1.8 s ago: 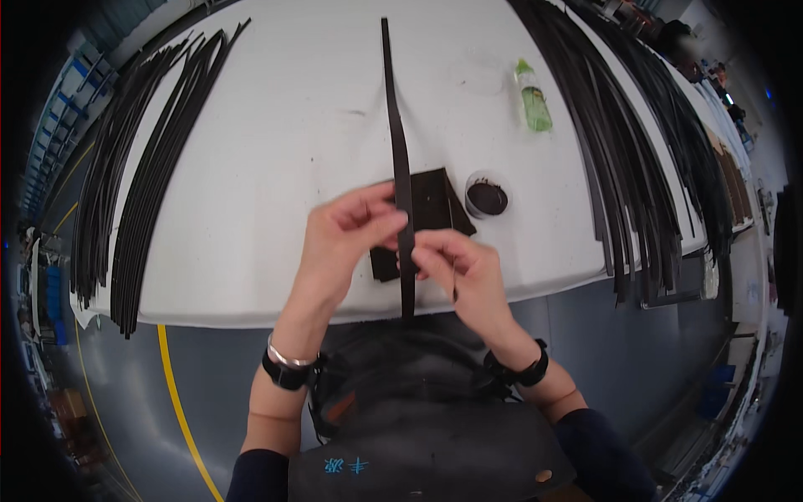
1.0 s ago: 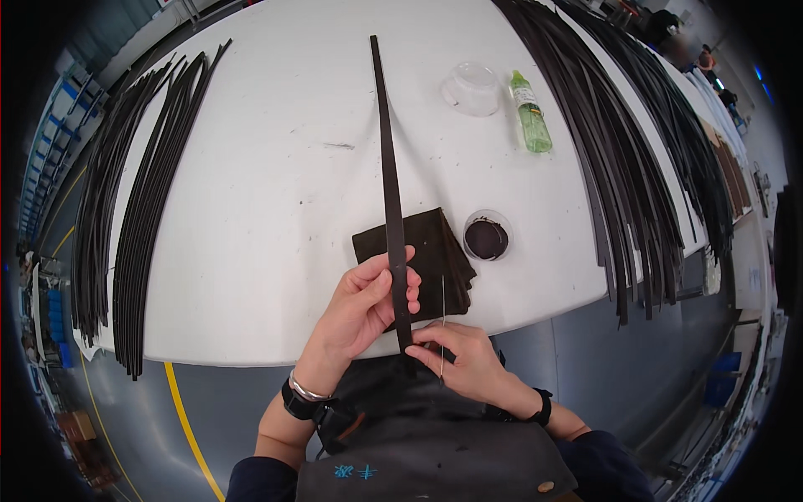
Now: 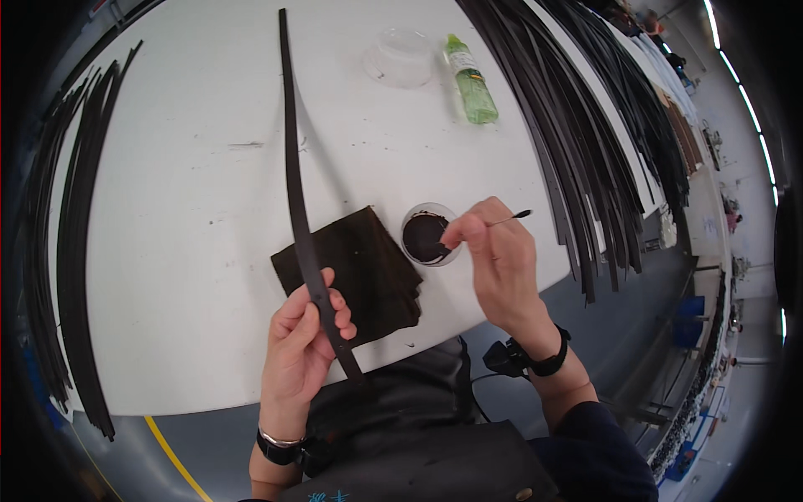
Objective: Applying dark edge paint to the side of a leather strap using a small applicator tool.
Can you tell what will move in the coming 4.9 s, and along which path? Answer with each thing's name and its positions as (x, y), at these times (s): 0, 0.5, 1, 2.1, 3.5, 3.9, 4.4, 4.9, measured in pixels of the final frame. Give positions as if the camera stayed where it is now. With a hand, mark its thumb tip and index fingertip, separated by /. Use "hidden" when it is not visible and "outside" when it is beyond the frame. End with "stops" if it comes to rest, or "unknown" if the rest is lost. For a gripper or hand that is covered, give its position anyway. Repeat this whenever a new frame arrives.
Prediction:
dark leather strap: (295, 195) (304, 199) (311, 199) (332, 222) stops
thin metal applicator with black tip: (484, 227) (459, 235) (500, 227) (430, 319) (423, 324) stops
left hand: (307, 305)/(328, 269) (324, 312)/(340, 270) (335, 323)/(350, 280) (353, 319)/(363, 276) (351, 318)/(359, 276) stops
right hand: (469, 216)/(459, 238) (433, 231)/(450, 239) (507, 207)/(480, 237) (379, 322)/(391, 315) (374, 327)/(381, 316) (373, 324)/(381, 314) (372, 325)/(380, 316) (378, 327)/(385, 320)

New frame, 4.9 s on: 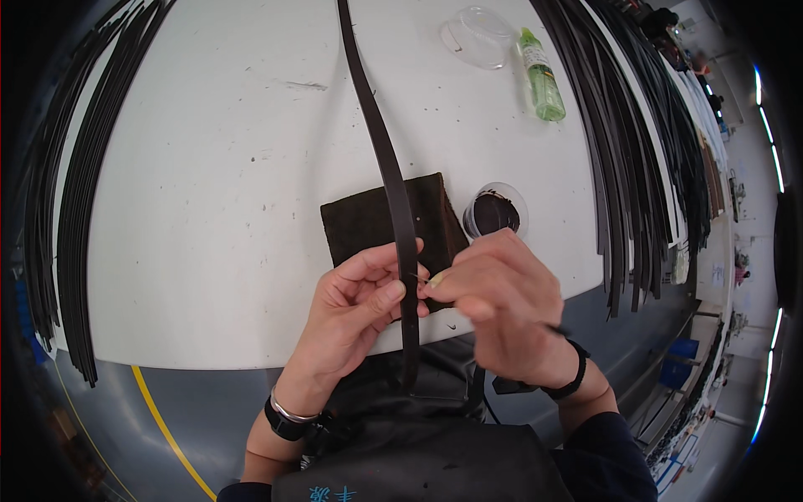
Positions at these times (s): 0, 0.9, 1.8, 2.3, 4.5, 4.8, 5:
dark leather strap: (394, 182) (392, 164) (392, 159) (387, 160) (400, 176) stops
thin metal applicator with black tip: (492, 305) (577, 206) (533, 221) (550, 235) (493, 318) stops
left hand: (398, 285)/(413, 241) (393, 298)/(408, 261) (390, 297)/(404, 260) (395, 289)/(406, 251) (405, 290)/(415, 252) stops
right hand: (443, 300)/(454, 293) (558, 196)/(527, 167) (509, 220)/(522, 231) (573, 218)/(522, 242) (442, 306)/(451, 293) stops

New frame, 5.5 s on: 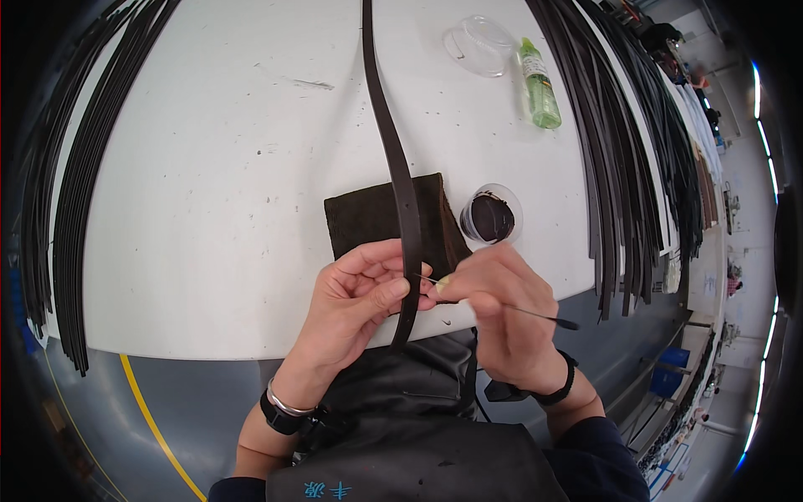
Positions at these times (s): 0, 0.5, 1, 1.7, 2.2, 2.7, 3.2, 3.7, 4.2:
dark leather strap: (400, 171) (417, 163) (393, 158) (394, 154) (395, 156) (402, 168) stops
thin metal applicator with black tip: (499, 302) (493, 201) (554, 220) (542, 217) (546, 238) (509, 297) (496, 304) (492, 309) (491, 310)
left hand: (401, 283)/(410, 242) (402, 287)/(407, 260) (393, 291)/(399, 255) (393, 292)/(396, 251) (403, 291)/(409, 252) (408, 292)/(413, 249) stops
right hand: (460, 297)/(457, 288) (442, 201)/(464, 195) (529, 206)/(516, 210) (522, 206)/(520, 226) (576, 218)/(523, 245) (462, 288)/(467, 286) (440, 292)/(455, 283) (440, 294)/(452, 283) (443, 299)/(451, 286)

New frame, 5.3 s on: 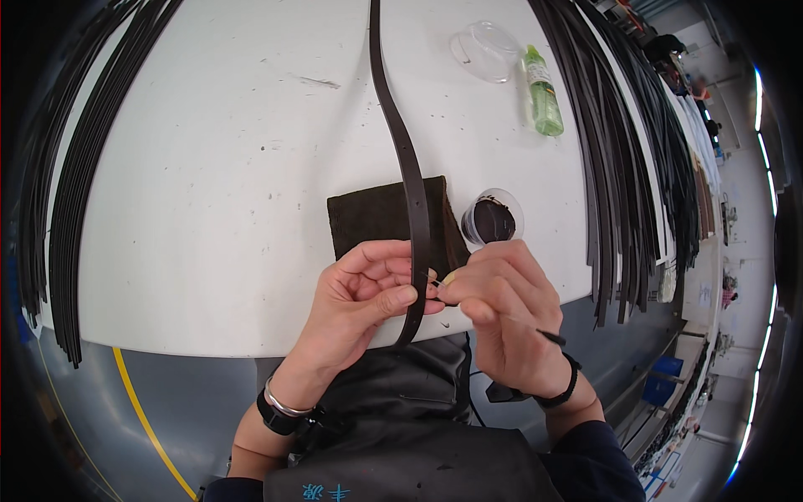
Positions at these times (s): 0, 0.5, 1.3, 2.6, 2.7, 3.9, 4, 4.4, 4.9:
dark leather strap: (410, 171) (410, 170) (420, 164) (396, 153) (396, 153) (409, 168) stops
thin metal applicator with black tip: (496, 311) (493, 303) (505, 186) (566, 231) (569, 232) (497, 303) (496, 301) (495, 310) (492, 309)
left hand: (409, 292)/(416, 248) (408, 290)/(415, 245) (402, 286)/(407, 261) (392, 289)/(394, 251) (393, 290)/(396, 251) unknown
right hand: (445, 298)/(454, 288) (448, 294)/(458, 285) (483, 171)/(485, 154) (550, 219)/(533, 238) (559, 220)/(534, 237) (444, 290)/(456, 284) (444, 289)/(457, 282) (445, 296)/(454, 287) (447, 297)/(452, 288)

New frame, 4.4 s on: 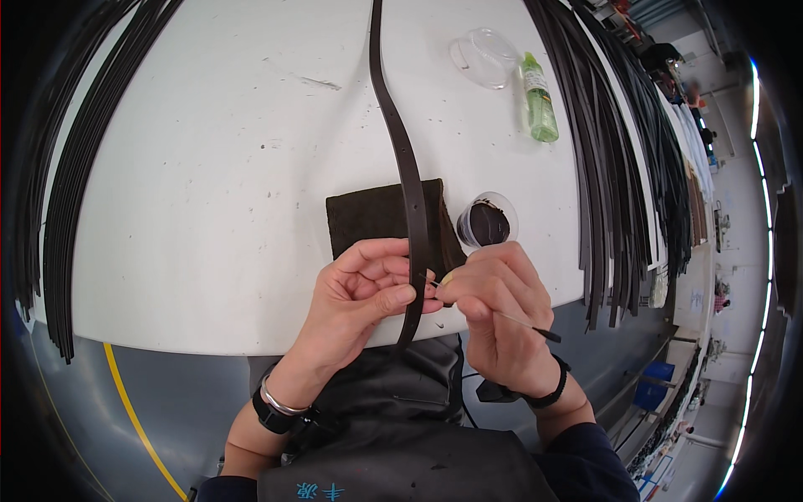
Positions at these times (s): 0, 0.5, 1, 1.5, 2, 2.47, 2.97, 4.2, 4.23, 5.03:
dark leather strap: (409, 171) (409, 171) (406, 171) (411, 173) (407, 172) (405, 171) (420, 161) (421, 164) (418, 163) (389, 164)
thin metal applicator with black tip: (491, 309) (488, 308) (486, 302) (485, 305) (488, 309) (499, 299) (490, 234) (490, 236) (488, 236) (566, 238)
left hand: (405, 292)/(412, 246) (408, 289)/(412, 245) (405, 289)/(412, 243) (408, 292)/(414, 247) (407, 291)/(413, 243) (408, 289)/(409, 243) (414, 294)/(407, 242) (396, 285)/(408, 264) (395, 283)/(408, 262) (397, 297)/(414, 271)
right hand: (442, 295)/(452, 286) (443, 296)/(449, 287) (444, 293)/(451, 281) (442, 295)/(450, 283) (442, 299)/(449, 289) (464, 293)/(466, 281) (446, 239)/(468, 234) (444, 235)/(464, 229) (441, 239)/(461, 231) (564, 219)/(527, 216)

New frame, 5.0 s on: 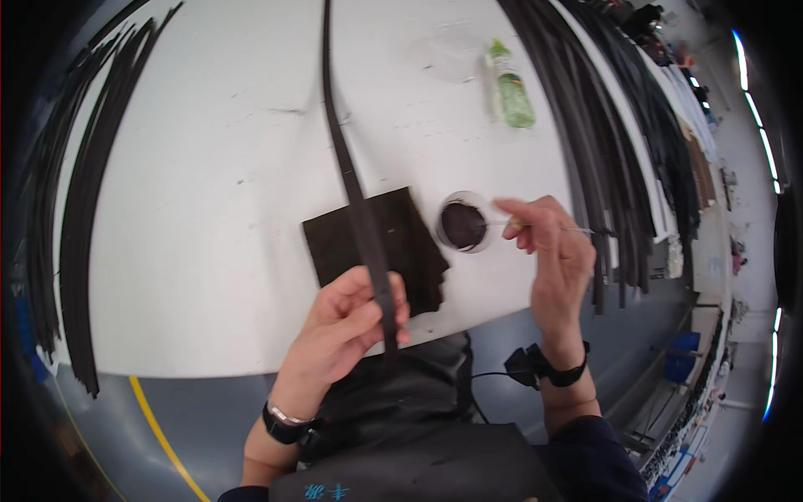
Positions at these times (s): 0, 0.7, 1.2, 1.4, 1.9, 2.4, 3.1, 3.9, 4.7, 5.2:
dark leather strap: (350, 182) (355, 174) (366, 182) (370, 187) (370, 190) (369, 190) (369, 189) (369, 188) (352, 177) (356, 177)
thin metal applicator with black tip: (542, 228) (498, 219) (522, 232) (495, 280) (475, 303) (468, 307) (467, 304) (451, 249) (516, 224) (493, 225)
right hand: (536, 209)/(499, 211) (472, 216)/(487, 230) (550, 211)/(498, 242) (499, 263)/(465, 276) (438, 297)/(431, 296) (414, 303)/(424, 297) (418, 300)/(424, 293) (403, 242)/(428, 226) (491, 216)/(491, 229) (470, 223)/(481, 234)

